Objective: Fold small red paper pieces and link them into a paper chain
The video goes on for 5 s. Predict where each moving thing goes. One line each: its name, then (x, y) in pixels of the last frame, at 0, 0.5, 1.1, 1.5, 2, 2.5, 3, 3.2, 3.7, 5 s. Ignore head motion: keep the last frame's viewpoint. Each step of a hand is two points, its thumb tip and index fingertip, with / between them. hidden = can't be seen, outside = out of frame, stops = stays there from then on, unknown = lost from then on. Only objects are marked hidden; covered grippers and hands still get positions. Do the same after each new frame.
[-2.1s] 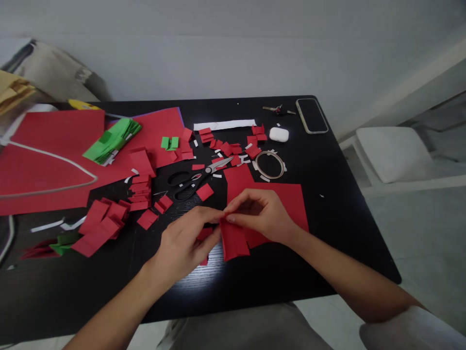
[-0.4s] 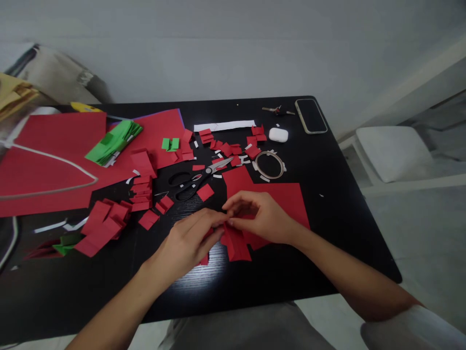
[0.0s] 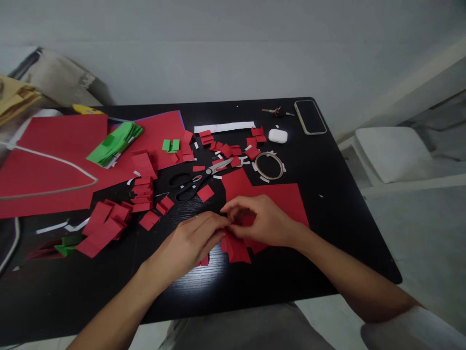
folded red paper chain piece: (236, 245) (232, 237) (222, 230) (223, 240) (224, 238) (224, 235) (225, 231) (226, 228) (224, 224) (219, 238)
left hand: (222, 231)/(232, 226) (217, 229)/(227, 222) (215, 224)/(219, 217) (214, 226)/(219, 220) (215, 226)/(220, 221) (214, 225)/(218, 226) (214, 224)/(220, 221) (212, 223)/(216, 221) (210, 220)/(215, 216) (209, 227)/(212, 224)
right hand: (229, 231)/(221, 215) (229, 222)/(222, 211) (240, 223)/(228, 222) (232, 236)/(223, 236) (231, 244)/(221, 238) (233, 233)/(232, 236) (232, 235)/(233, 232) (232, 237)/(237, 232) (235, 228)/(227, 226) (229, 219)/(224, 221)

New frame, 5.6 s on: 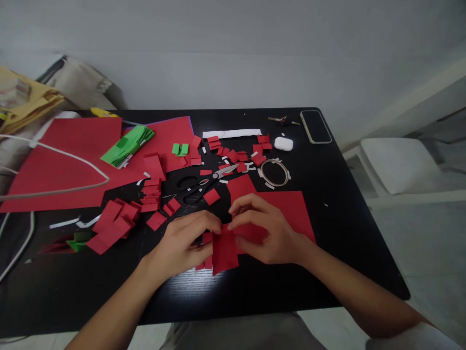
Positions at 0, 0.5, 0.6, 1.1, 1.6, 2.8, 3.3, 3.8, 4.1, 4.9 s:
folded red paper chain piece: (224, 249) (231, 254) (231, 253) (233, 249) (223, 246) (224, 211) (220, 207) (217, 202) stops
left hand: (214, 235)/(221, 236) (220, 238)/(224, 241) (219, 237)/(223, 240) (220, 238)/(225, 238) (213, 229)/(224, 230) (221, 220)/(227, 212) (219, 213)/(218, 213) (213, 208)/(208, 201) (217, 208)/(197, 194) (224, 213)/(199, 190)
right hand: (237, 237)/(229, 234) (236, 251)/(233, 252) (237, 251)/(236, 251) (238, 245)/(238, 246) (235, 232)/(226, 216) (229, 210)/(232, 211) (226, 216)/(228, 211) (230, 208)/(233, 205) (228, 210)/(233, 206) (223, 218)/(232, 210)

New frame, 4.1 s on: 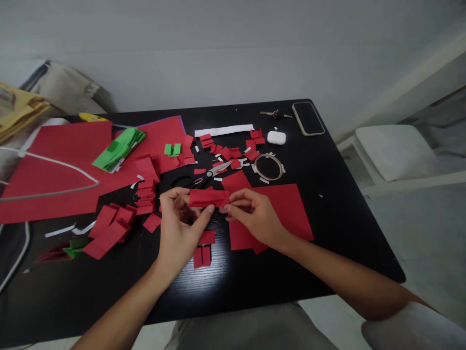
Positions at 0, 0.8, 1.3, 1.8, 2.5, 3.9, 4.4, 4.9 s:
folded red paper chain piece: (209, 198) (208, 201) (211, 200) (216, 198) (218, 200) (214, 199) stops
left hand: (211, 206)/(190, 194) (219, 211)/(192, 190) (216, 212)/(198, 191) (218, 214)/(198, 196) (220, 216)/(210, 197) (216, 212)/(197, 206) (218, 214)/(203, 202) (218, 212)/(200, 198)
right hand: (222, 207)/(228, 203) (219, 216)/(227, 207) (224, 209)/(237, 199) (223, 211)/(235, 196) (221, 212)/(232, 195) (227, 207)/(230, 208) (229, 207)/(217, 202) (227, 207)/(221, 204)

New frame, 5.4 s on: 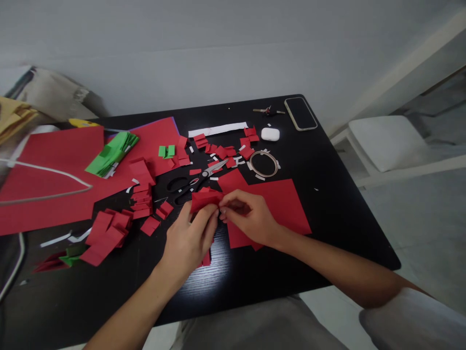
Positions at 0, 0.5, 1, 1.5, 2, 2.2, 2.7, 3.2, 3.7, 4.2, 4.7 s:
right hand: (221, 210)/(221, 207) (220, 208)/(225, 196) (218, 210)/(222, 200) (220, 207)/(222, 200) (222, 203)/(222, 199) (220, 206)/(221, 199) (222, 204)/(224, 194) (217, 208)/(223, 197) (219, 209)/(227, 195) (220, 217)/(224, 190) (215, 217)/(217, 204)

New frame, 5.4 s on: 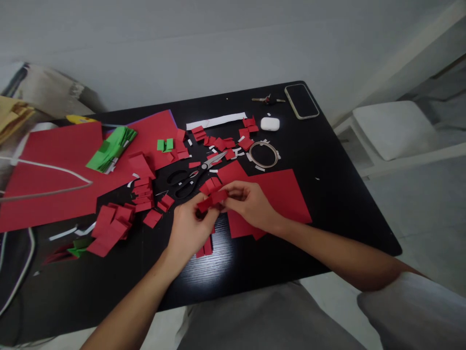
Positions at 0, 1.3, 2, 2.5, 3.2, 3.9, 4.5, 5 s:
folded red paper chain piece: (213, 195) (223, 194) (227, 200) (229, 198) (217, 190) (216, 192) (215, 192) (217, 189)
left hand: (215, 205)/(215, 209) (213, 207)/(211, 200) (214, 210)/(218, 204) (217, 210)/(221, 201) (213, 207)/(205, 195) (214, 208)/(202, 197) (213, 205)/(202, 196) (217, 206)/(210, 189)

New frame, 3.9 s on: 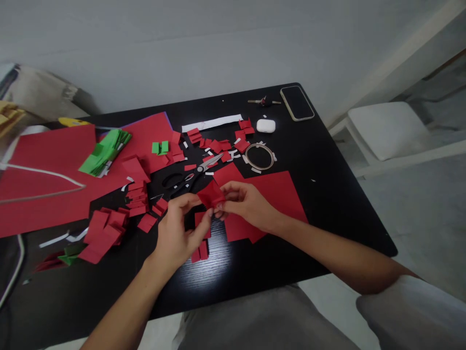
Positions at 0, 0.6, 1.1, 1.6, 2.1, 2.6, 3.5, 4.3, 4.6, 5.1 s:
folded red paper chain piece: (211, 195) (211, 196) (213, 192) (213, 196) (211, 200) (213, 210) (210, 196) (210, 199) (211, 198) (207, 201)
left hand: (210, 212)/(197, 200) (208, 209)/(198, 200) (213, 210)/(205, 193) (209, 207)/(203, 196) (208, 206)/(206, 199) (205, 210)/(207, 202) (207, 206)/(207, 208) (205, 207)/(208, 209) (203, 207)/(207, 207) (210, 207)/(210, 212)
right hand: (213, 208)/(218, 196) (214, 206)/(220, 193) (213, 208)/(217, 196) (215, 211)/(216, 197) (216, 211)/(217, 199) (224, 196)/(216, 200) (216, 206)/(225, 196) (217, 202)/(226, 192) (219, 198)/(223, 192) (213, 210)/(215, 207)

